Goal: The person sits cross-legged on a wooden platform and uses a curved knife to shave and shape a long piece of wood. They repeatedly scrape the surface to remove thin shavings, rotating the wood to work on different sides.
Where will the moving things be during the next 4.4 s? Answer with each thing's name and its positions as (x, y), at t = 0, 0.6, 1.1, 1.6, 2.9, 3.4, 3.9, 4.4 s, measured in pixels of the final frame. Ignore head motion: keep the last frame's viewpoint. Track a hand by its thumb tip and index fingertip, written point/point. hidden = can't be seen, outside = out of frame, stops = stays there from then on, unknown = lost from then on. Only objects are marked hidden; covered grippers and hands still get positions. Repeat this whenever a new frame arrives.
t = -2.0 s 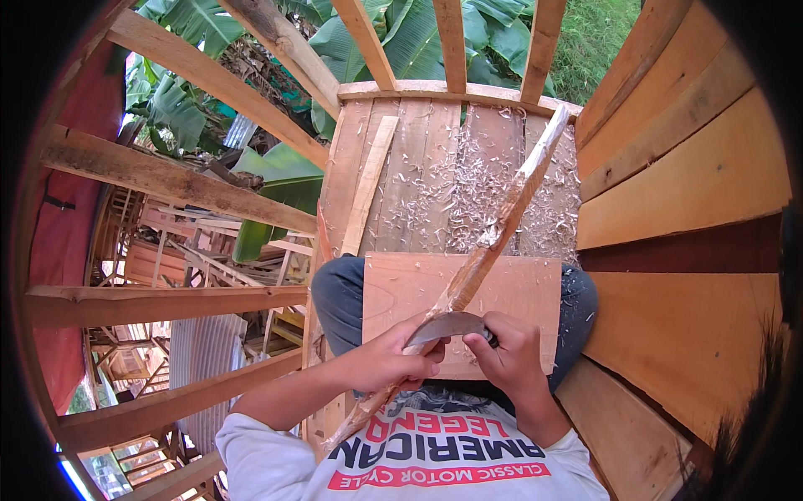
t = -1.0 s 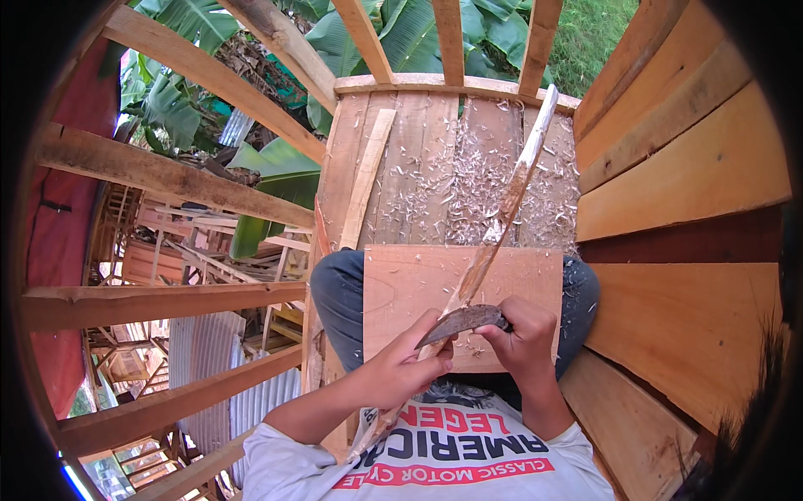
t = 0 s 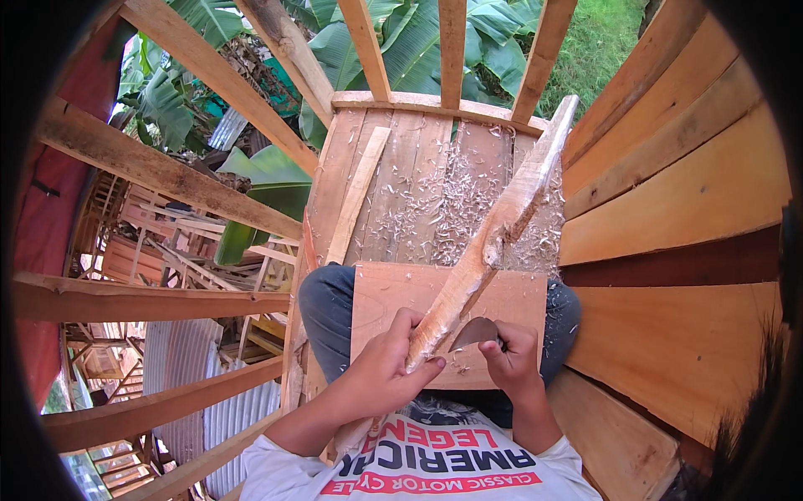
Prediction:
long tapered piece of wood: (481, 259) (492, 271) (494, 272) (495, 278) (474, 268) (477, 281) stops
curved knife: (481, 331) (504, 320) (480, 342) (507, 319) (469, 338) (489, 335) (475, 341) (480, 339)
left hand: (439, 362)/(431, 333) (447, 371)/(435, 342) (449, 373)/(443, 345) (453, 375)/(440, 349) (426, 363)/(404, 323) (435, 372)/(413, 335) (437, 365)/(409, 332) (440, 372)/(417, 339)
right hand: (471, 344)/(491, 349) (490, 334)/(513, 336) (466, 355)/(501, 349) (495, 328)/(525, 331) (462, 347)/(498, 350) (483, 338)/(522, 343) (469, 348)/(502, 353) (468, 348)/(511, 346)

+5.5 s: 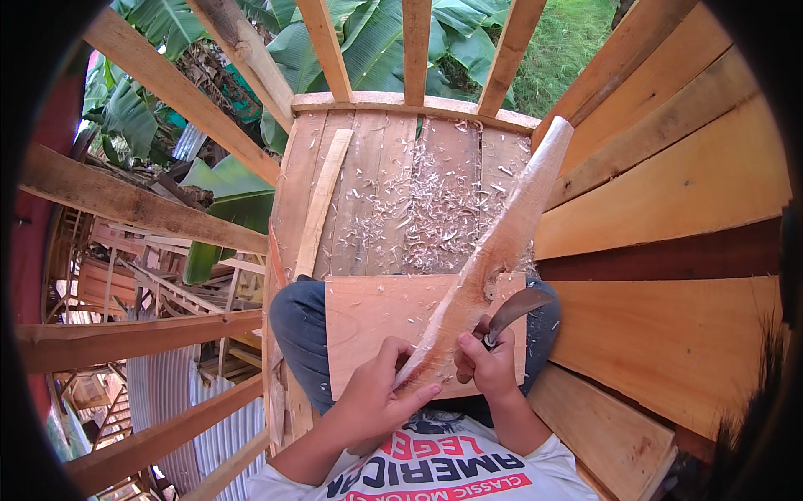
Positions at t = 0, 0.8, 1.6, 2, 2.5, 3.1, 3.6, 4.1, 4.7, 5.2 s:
long tapered piece of wood: (477, 282) (480, 275) (488, 297) (471, 285) (474, 301) (485, 301) (470, 299) (457, 295) (453, 288) (470, 296)
curved knife: (512, 311) (451, 344) (550, 287) (460, 345) (531, 288) (511, 305) (456, 356) (444, 356) (472, 331) (501, 313)
left hand: (434, 386)/(409, 355) (442, 374)/(442, 370) (439, 400)/(436, 398) (437, 389)/(440, 377) (432, 400)/(428, 392) (436, 399)/(432, 384) (433, 396)/(432, 381) (425, 398)/(424, 383) (421, 389)/(418, 379) (426, 401)/(419, 387)
right hand: (458, 337)/(460, 337) (437, 356)/(456, 349) (542, 303)/(547, 312) (448, 360)/(495, 345) (520, 305)/(535, 313) (498, 315)/(525, 317) (443, 369)/(484, 356) (434, 367)/(481, 351) (461, 344)/(491, 345) (492, 324)/(524, 323)

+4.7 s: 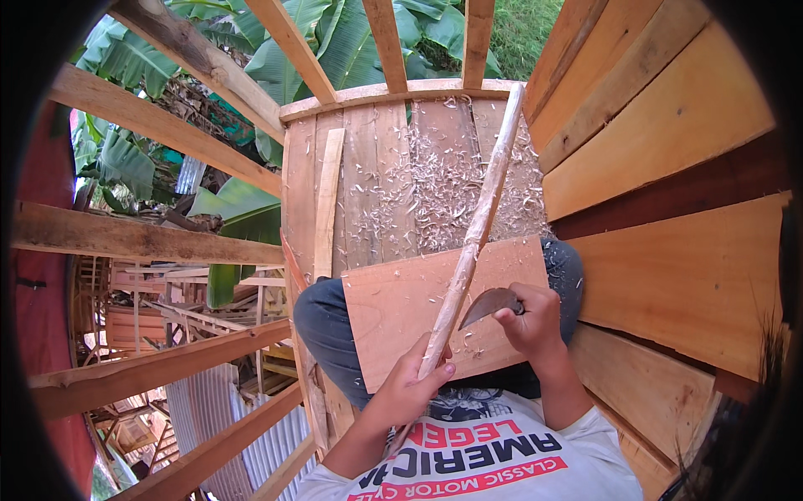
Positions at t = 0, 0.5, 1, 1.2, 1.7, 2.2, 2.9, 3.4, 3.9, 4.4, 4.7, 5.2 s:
long tapered piece of wood: (468, 261) (485, 266) (460, 242) (476, 241) (459, 243) (457, 249) (404, 236) (438, 234) (452, 258) (441, 247) (444, 248) (438, 262)
curved knife: (494, 301) (519, 277) (494, 310) (479, 319) (477, 310) (483, 295) (507, 256) (462, 300) (495, 250) (462, 296) (469, 289) (540, 223)
left hand: (452, 368)/(449, 358) (459, 379)/(450, 366) (433, 344)/(411, 320) (437, 349)/(417, 322) (450, 354)/(421, 330) (445, 361)/(418, 333) (406, 338)/(379, 320) (433, 346)/(396, 319) (440, 360)/(405, 330) (439, 353)/(401, 320) (442, 355)/(405, 320) (434, 362)/(402, 335)
right hand: (484, 314)/(516, 312) (512, 289)/(546, 285) (487, 323)/(518, 314) (467, 336)/(510, 317) (466, 322)/(517, 307) (469, 312)/(522, 296) (505, 268)/(520, 284) (455, 313)/(496, 306) (489, 263)/(520, 266) (458, 310)/(496, 302) (463, 302)/(503, 291) (535, 237)/(548, 250)

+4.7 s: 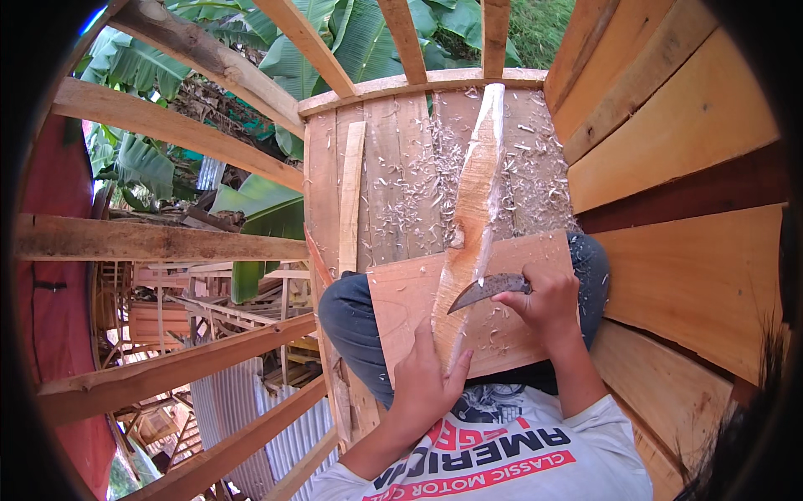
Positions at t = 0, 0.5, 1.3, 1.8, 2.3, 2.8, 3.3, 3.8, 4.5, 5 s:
long tapered piece of wood: (469, 244) (463, 258) (489, 250) (470, 245) (471, 255) (474, 262) (478, 263) (470, 265) (479, 272) (462, 261)
curved knife: (494, 286) (566, 218) (510, 258) (487, 285) (491, 297) (506, 272) (505, 272) (503, 270) (514, 267) (487, 292)
left hand: (467, 353)/(430, 318) (458, 359)/(427, 332) (460, 348)/(430, 324) (453, 346)/(423, 319) (457, 354)/(429, 328) (460, 361)/(433, 334) (463, 365)/(435, 339) (462, 372)/(437, 344) (464, 372)/(441, 344) (461, 366)/(437, 339)
right hand: (488, 299)/(528, 288) (560, 233)/(573, 245) (508, 275)/(537, 272) (495, 293)/(525, 289) (493, 309)/(521, 304) (508, 288)/(537, 291) (507, 289)/(535, 289) (492, 297)/(526, 291) (507, 279)/(545, 275) (490, 299)/(525, 289)

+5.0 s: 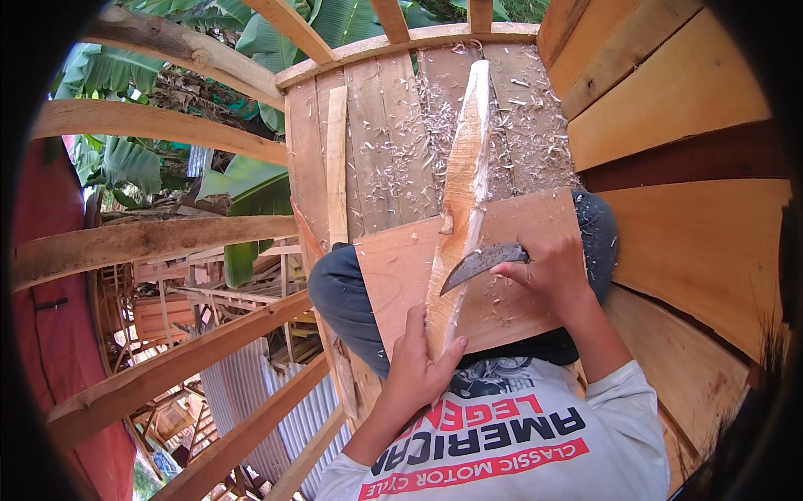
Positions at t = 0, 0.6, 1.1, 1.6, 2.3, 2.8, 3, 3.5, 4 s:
long tapered piece of wood: (459, 225) (462, 228) (477, 227) (475, 229) (467, 232) (468, 229) (465, 219) (499, 213) (496, 198)
curved knife: (488, 258) (492, 271) (521, 216) (504, 239) (499, 246) (505, 222) (497, 236) (535, 215) (528, 233)
left hand: (462, 341)/(435, 312) (461, 344)/(439, 313) (466, 344)/(446, 316) (465, 344)/(444, 316) (465, 345)/(437, 319) (461, 337)/(434, 312) (451, 335)/(427, 306) (462, 332)/(444, 296) (455, 331)/(436, 293)
right hand: (491, 266)/(530, 254) (492, 285)/(534, 271) (514, 236)/(553, 231) (501, 251)/(541, 238) (501, 259)/(542, 245) (506, 235)/(537, 230) (518, 284)/(528, 283) (520, 270)/(529, 273) (542, 282)/(538, 295)

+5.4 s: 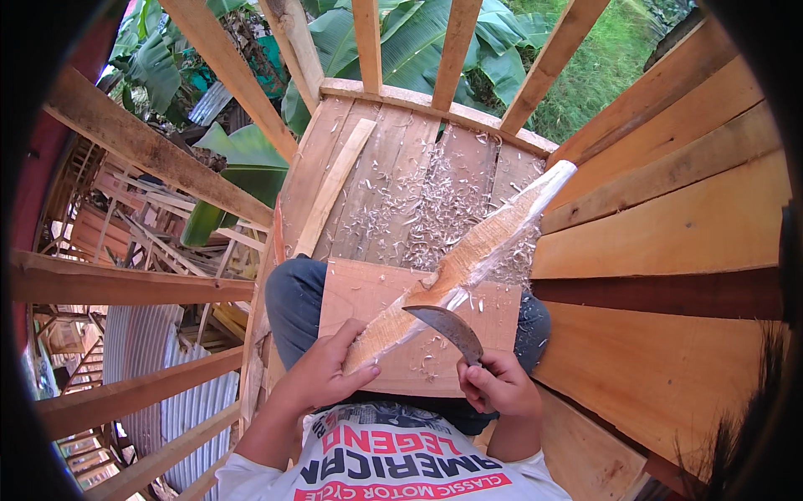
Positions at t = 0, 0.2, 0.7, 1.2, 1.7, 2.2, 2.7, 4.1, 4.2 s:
long tapered piece of wood: (448, 281) (446, 280) (449, 278) (438, 280) (456, 282) (396, 311) (397, 330) (395, 345) (395, 345)
curved knife: (457, 329) (471, 309) (469, 329) (624, 302) (478, 306) (413, 338) (406, 348) (393, 359) (392, 357)
left hand: (375, 371)/(368, 331) (378, 372)/(370, 331) (387, 369)/(377, 329) (379, 374)/(371, 336) (389, 370)/(377, 330) (353, 404)/(345, 390) (353, 411)/(342, 397) (349, 418)/(340, 400) (349, 419)/(340, 400)
right hand: (475, 361)/(472, 371) (480, 347)/(474, 362) (485, 358)/(481, 373) (588, 318)/(572, 324) (475, 347)/(468, 359) (421, 378)/(419, 373) (417, 381)/(413, 382) (416, 388)/(419, 392) (423, 388)/(416, 393)

